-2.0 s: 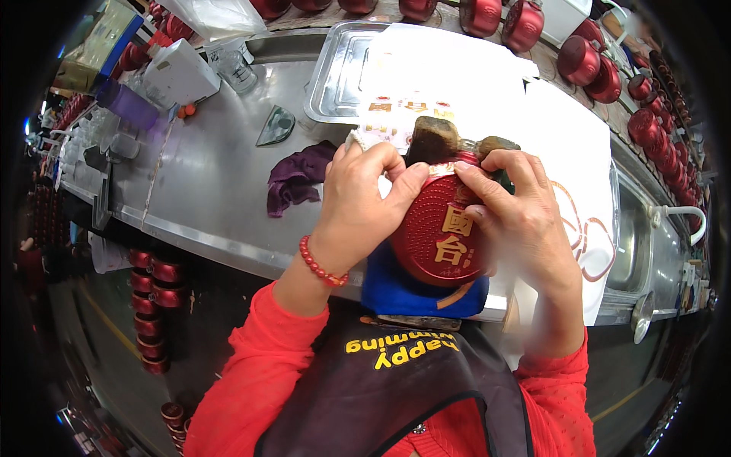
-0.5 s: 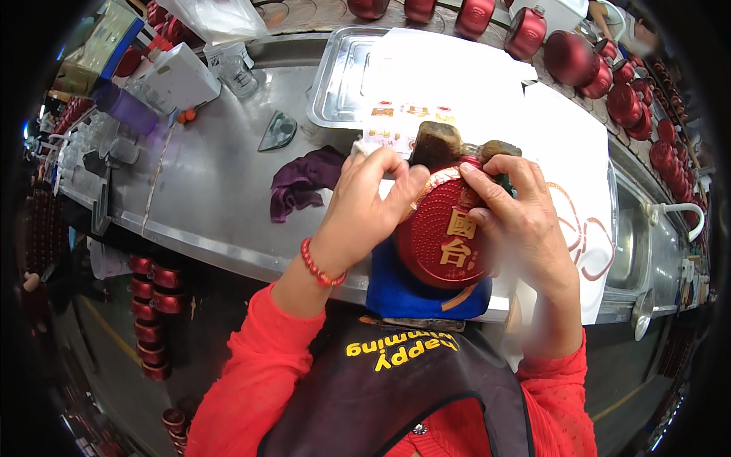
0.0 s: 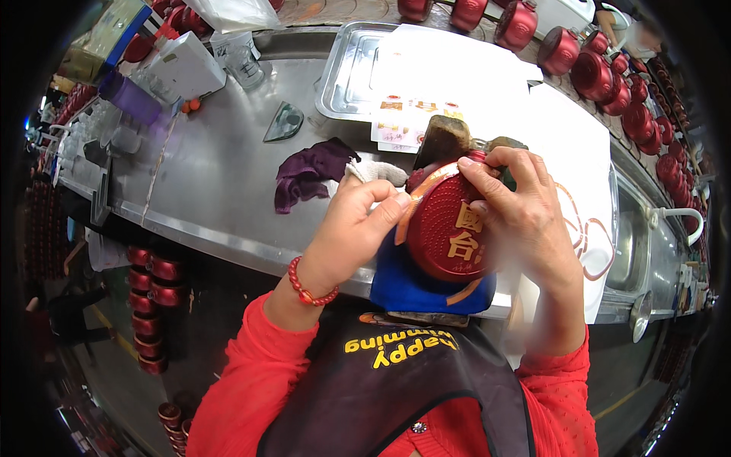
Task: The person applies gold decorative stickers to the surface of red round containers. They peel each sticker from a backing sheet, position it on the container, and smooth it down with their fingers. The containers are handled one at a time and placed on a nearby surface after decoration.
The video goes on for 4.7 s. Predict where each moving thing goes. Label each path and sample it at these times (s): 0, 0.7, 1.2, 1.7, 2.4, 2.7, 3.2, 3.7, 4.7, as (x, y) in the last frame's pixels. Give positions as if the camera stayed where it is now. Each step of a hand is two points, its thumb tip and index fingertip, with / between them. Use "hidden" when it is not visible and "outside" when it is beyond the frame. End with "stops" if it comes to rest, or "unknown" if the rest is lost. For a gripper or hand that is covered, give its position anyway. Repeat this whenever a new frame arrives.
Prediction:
gold ring sticker: (434, 178) (430, 184) (455, 167) (445, 171) (452, 168) (449, 169) (440, 172) (442, 173) (490, 174)
green scraper card: (506, 178) (507, 178) (512, 182) (512, 181) (512, 180) hidden hidden hidden (530, 202)
left hand: (410, 209)/(399, 222) (414, 238)/(401, 245) (438, 167)/(420, 165) (434, 168)/(424, 164) (438, 182)/(426, 163) (428, 184)/(424, 156) (427, 248)/(409, 163) (420, 238)/(407, 166) (472, 222)/(476, 162)
right hand: (480, 205)/(466, 165) (484, 204)/(467, 161) (483, 208)/(476, 164) (486, 209)/(478, 161) (488, 210)/(478, 160) (484, 206)/(479, 161) (485, 204)/(479, 158) (484, 206)/(479, 159) (506, 225)/(507, 183)

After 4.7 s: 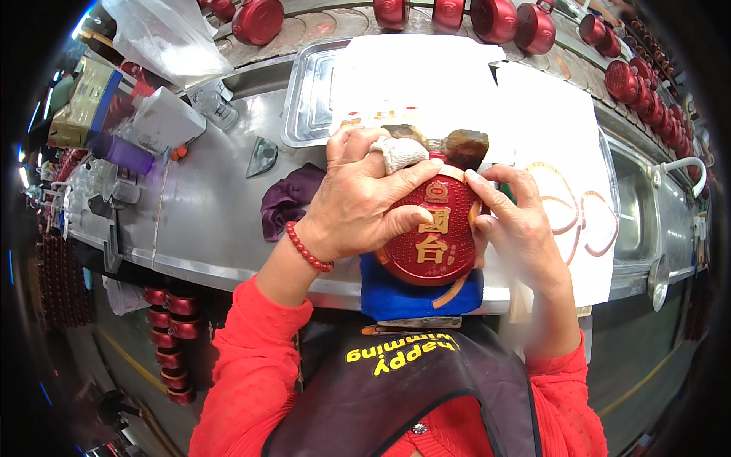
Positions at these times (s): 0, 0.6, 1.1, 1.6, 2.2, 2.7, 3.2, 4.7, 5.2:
round red container with gold characters: (432, 226) (443, 232) (444, 236) (443, 237) (446, 233) (441, 233) (439, 234) (463, 242) (433, 217)
gold ring sticker: (452, 171) (472, 197) (473, 198) (480, 204) (482, 198) (467, 186) (467, 185) (481, 239) (444, 169)
green scraper card: (504, 191) hidden hidden hidden (525, 217) (510, 213) (509, 215) (507, 256) (512, 230)
left hand: (435, 224)/(434, 162) (451, 225)/(451, 166) (453, 225)/(453, 166) (458, 226)/(461, 175) (459, 225)/(465, 176) (448, 223)/(457, 170) (448, 224)/(459, 172) (469, 261)/(484, 217) (461, 297)/(454, 281)
right hand: (483, 219)/(474, 176) (471, 255)/(487, 244) (475, 237)/(485, 231) (498, 243)/(507, 221) (497, 227)/(503, 222) (475, 234)/(478, 192) (481, 239)/(479, 196) (475, 285)/(483, 255) (498, 250)/(490, 209)

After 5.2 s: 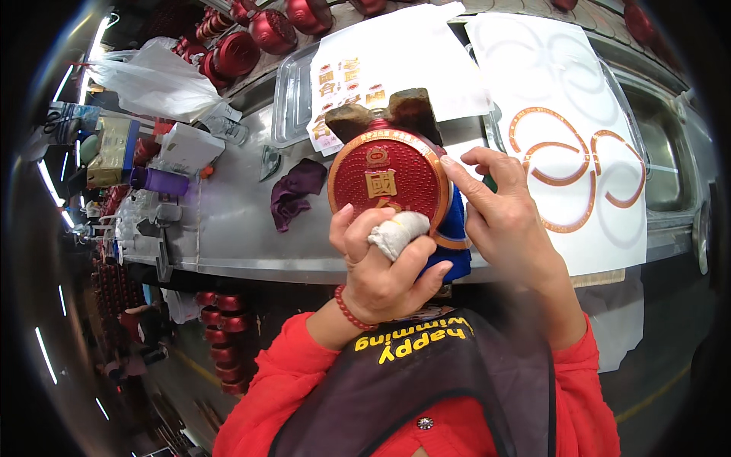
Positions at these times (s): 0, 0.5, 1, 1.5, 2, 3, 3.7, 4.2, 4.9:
round red container with gold characters: (386, 183) (385, 177) (413, 195) (389, 177) (388, 182) (387, 192) (390, 187) stops
gold ring sticker: (394, 135) (390, 134) (442, 183) (394, 133) (393, 131) (393, 128) (387, 131) (386, 130) (373, 133)
green scraper card: (489, 183) (485, 187) (486, 201) (487, 215) (481, 233) hidden hidden hidden hidden
left hand: (444, 263)/(428, 246) (429, 239)/(421, 234) (436, 202)/(432, 160) (423, 241)/(413, 229) (436, 243)/(416, 234) (361, 253)/(352, 242) (424, 239)/(392, 212) (422, 242)/(385, 211) (370, 238)/(365, 233)
right hand: (482, 208)/(451, 163) (477, 207)/(442, 168) (485, 200)/(461, 154) (478, 233)/(446, 194) (472, 250)/(440, 217) (449, 220)/(460, 167) (430, 226)/(447, 163) (428, 232)/(448, 160) (435, 230)/(450, 177)

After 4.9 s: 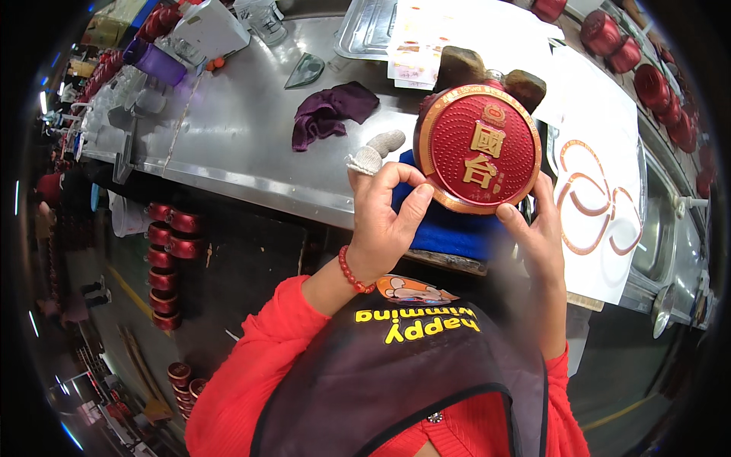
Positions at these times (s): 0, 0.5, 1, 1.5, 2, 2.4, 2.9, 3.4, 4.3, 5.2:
round red container with gold characters: (477, 149) (480, 147) (480, 148) (481, 148) (486, 148) (488, 148) (493, 150) (486, 153) (474, 145) (482, 161)
gold ring sticker: (485, 90) (485, 90) (485, 91) (491, 90) (488, 91) (485, 91) (496, 91) (495, 104) (487, 91) (487, 91)
green scraper card: hidden hidden hidden hidden hidden hidden hidden hidden (510, 212) (552, 185)
left hand: (431, 190)/(421, 183) (437, 181)/(416, 173) (444, 191)/(406, 143) (452, 198)/(408, 132) (457, 198)/(412, 131) (460, 198)/(413, 132) (479, 285)/(476, 211) (463, 183)/(455, 101) (448, 258)/(474, 218) (513, 156)/(521, 128)
right hand: (496, 207)/(513, 164) (496, 208)/(516, 163) (498, 208)/(515, 164) (487, 211)/(515, 162) (495, 207)/(518, 165) (498, 206)/(519, 168) (500, 207)/(520, 169) (497, 219)/(516, 166) (505, 218)/(515, 207) (562, 177)/(560, 166)

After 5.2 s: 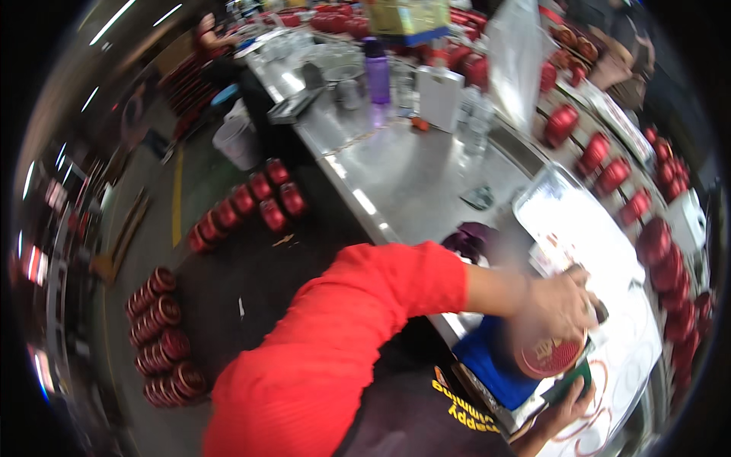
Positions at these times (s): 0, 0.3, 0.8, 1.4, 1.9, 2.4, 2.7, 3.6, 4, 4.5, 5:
round red container with gold characters: (551, 340) (564, 331) stops
purple cloth: (471, 242) (471, 242) (493, 243) (506, 276) (507, 318) (579, 292) (583, 337) (561, 317) (563, 332) (581, 310) (583, 316)
green scraper card: (571, 383) (580, 390) (568, 386) (567, 380) (561, 375) (544, 383) (570, 406) (557, 385) stops
left hand: (566, 348)/(582, 333) (529, 402)/(554, 383) (488, 258)/(494, 230) (513, 266)/(509, 253) (506, 324)/(522, 301) (582, 317)/(595, 315) (555, 385)/(565, 384) (544, 354)/(570, 353) (540, 364)/(554, 366) (557, 334)/(574, 334) (579, 323)/(591, 319)
right hand: (582, 380)/(585, 373) (592, 385)/(595, 377) (580, 383)/(583, 374) (570, 379)/(572, 369) (560, 375)/(563, 369) (548, 380)/(557, 373) (572, 408)/(576, 402) (560, 382)/(565, 377) stops

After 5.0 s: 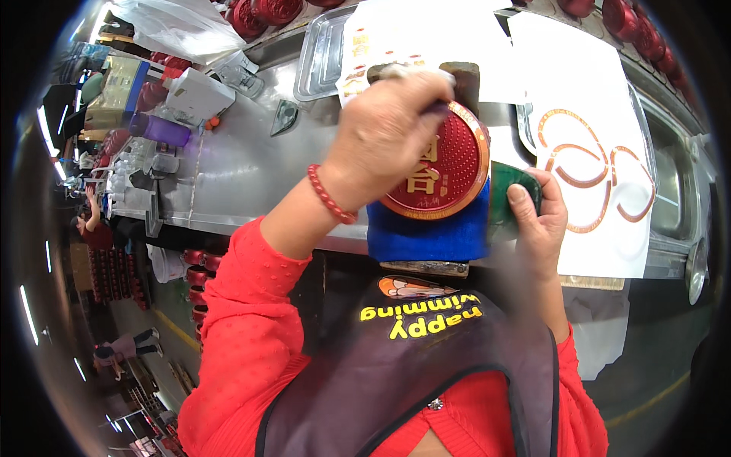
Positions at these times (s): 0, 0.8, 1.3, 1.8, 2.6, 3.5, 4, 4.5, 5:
round red container with gold characters: (440, 163) (440, 163) (440, 163) (440, 163) (424, 178) (234, 324) (228, 303) (232, 308) hidden
gold ring sticker: (472, 120) (472, 120) (472, 120) (472, 120) (475, 120) (216, 318) hidden hidden hidden
purple cloth: (432, 112) (369, 141) (446, 131) (380, 181) (358, 181) stops
green scraper card: (512, 192) (503, 189) (548, 185) (480, 213) (560, 192) (510, 119) (513, 139) (513, 13) hidden
left hand: (439, 121)/(446, 103) (370, 174)/(364, 161) (487, 205)/(501, 192) (396, 236)/(396, 232) (448, 120)/(425, 99) (213, 327)/(212, 326) (215, 301)/(216, 310) (214, 303)/(216, 313) (183, 299)/(174, 299)
right hand: (513, 188)/(515, 177) (499, 180)/(504, 168) (552, 183)/(554, 173) (474, 210)/(485, 196) (573, 186)/(577, 172) (521, 99)/(519, 85) (507, 119)/(520, 105) outside outside

